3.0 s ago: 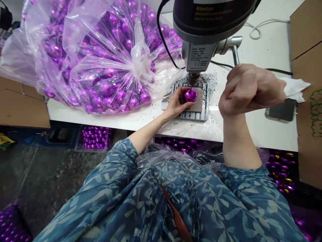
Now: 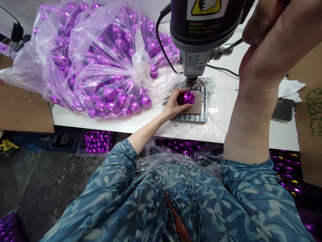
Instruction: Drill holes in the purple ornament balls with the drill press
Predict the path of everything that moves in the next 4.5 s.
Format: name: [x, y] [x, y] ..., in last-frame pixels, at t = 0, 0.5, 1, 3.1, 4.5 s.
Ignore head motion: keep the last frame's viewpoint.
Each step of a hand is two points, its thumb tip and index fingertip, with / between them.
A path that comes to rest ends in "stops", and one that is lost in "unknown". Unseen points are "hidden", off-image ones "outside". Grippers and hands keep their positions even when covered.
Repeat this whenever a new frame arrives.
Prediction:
drill press feed lever: hidden hidden [230, 58] [236, 41] [234, 45]
purple ornament ball: hidden hidden hidden [160, 69] [185, 94]
left hand: [192, 105]/[187, 92] [193, 106]/[188, 93] [193, 107]/[189, 93] [161, 71]/[164, 65] [185, 93]/[180, 90]

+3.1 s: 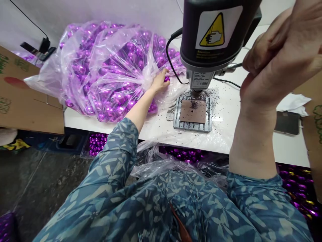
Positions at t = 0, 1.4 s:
purple ornament ball: [167, 79] [190, 103]
left hand: [167, 82]/[170, 76] [190, 102]/[184, 99]

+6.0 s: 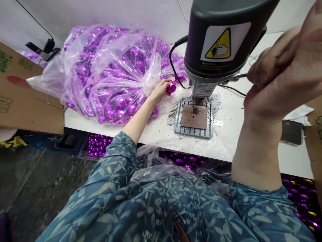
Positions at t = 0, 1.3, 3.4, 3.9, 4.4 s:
drill press feed lever: [242, 75] [242, 79] hidden [241, 85] [237, 85]
purple ornament ball: [171, 87] [192, 112] [195, 113] stops
left hand: [170, 83]/[174, 81] [195, 118]/[188, 107] [198, 120]/[193, 107] stops

